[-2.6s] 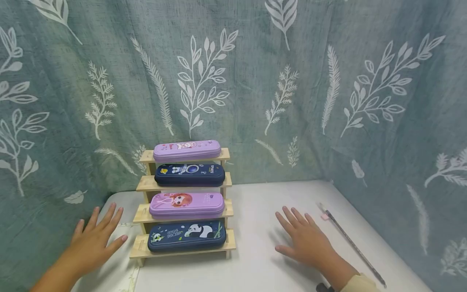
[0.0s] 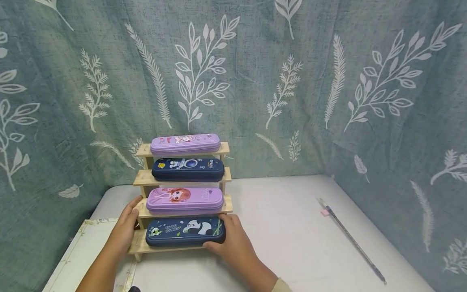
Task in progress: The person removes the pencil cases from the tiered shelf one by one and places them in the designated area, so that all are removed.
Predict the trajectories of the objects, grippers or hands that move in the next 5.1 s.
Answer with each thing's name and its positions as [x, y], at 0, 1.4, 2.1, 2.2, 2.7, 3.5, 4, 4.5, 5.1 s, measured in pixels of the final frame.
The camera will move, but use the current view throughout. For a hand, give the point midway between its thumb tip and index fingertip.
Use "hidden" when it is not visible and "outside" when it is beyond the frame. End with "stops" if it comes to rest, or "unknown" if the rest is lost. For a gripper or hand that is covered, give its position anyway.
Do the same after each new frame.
dark blue panda pencil case: [185, 230] [203, 236] [231, 236] [233, 238] [253, 237] [275, 224] [269, 213] [266, 205] [265, 202]
right hand: [218, 225] [235, 226] [260, 228] [263, 230] [282, 231] [299, 221] [293, 210] [289, 201] [289, 198]

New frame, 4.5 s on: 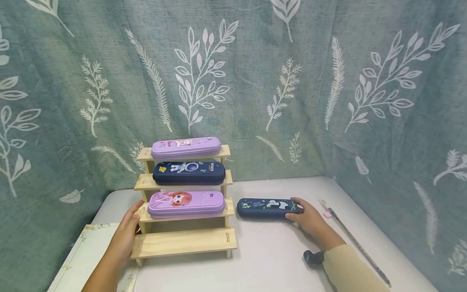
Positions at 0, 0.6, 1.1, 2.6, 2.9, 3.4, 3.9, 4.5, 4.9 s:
right hand: [291, 203] [290, 200] [292, 200] [232, 202] [227, 200] [220, 199] [217, 199] [219, 201] [222, 202]

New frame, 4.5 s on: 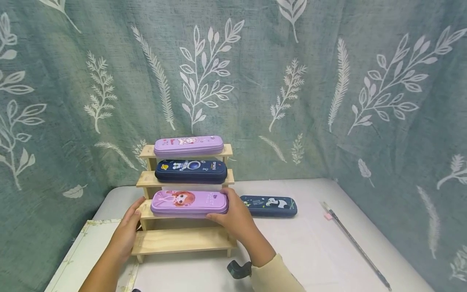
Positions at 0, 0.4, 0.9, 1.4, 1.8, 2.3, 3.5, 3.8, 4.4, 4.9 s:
purple cartoon girl pencil case: [190, 202] [194, 204] [205, 209] [219, 209] [233, 208] [249, 206] [275, 203] [273, 208] [271, 220] [273, 223]
right hand: [220, 200] [224, 201] [234, 206] [246, 206] [260, 205] [275, 205] [297, 202] [294, 206] [293, 214] [293, 218]

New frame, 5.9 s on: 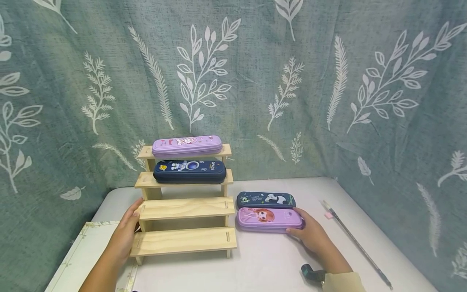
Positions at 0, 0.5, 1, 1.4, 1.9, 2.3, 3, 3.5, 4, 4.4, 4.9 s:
navy astronaut pencil case: [190, 170] [190, 170] [190, 170] [190, 170] [190, 170] [190, 170] [189, 170] [189, 170] [190, 174] [192, 178] [195, 184]
right hand: [293, 215] [294, 215] [271, 202] [248, 191] [228, 175] [222, 170] [216, 167] [216, 167] [217, 171] [220, 175] [223, 182]

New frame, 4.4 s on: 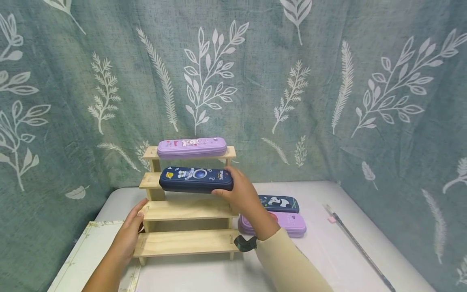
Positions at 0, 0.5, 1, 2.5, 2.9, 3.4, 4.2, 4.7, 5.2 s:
navy astronaut pencil case: [196, 179] [200, 185] [204, 196] [236, 217] [248, 214] [266, 215] [280, 221] [279, 233] [280, 239]
right hand: [224, 177] [227, 184] [233, 194] [263, 213] [275, 211] [291, 212] [305, 219] [302, 229] [303, 234]

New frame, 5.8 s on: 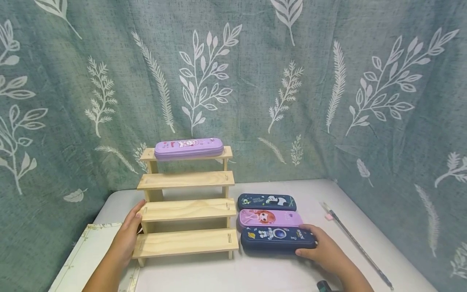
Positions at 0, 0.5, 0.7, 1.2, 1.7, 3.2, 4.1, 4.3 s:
right hand: [300, 235] [299, 233] [298, 232] [297, 230] [298, 231] [241, 182] [215, 154] [212, 150]

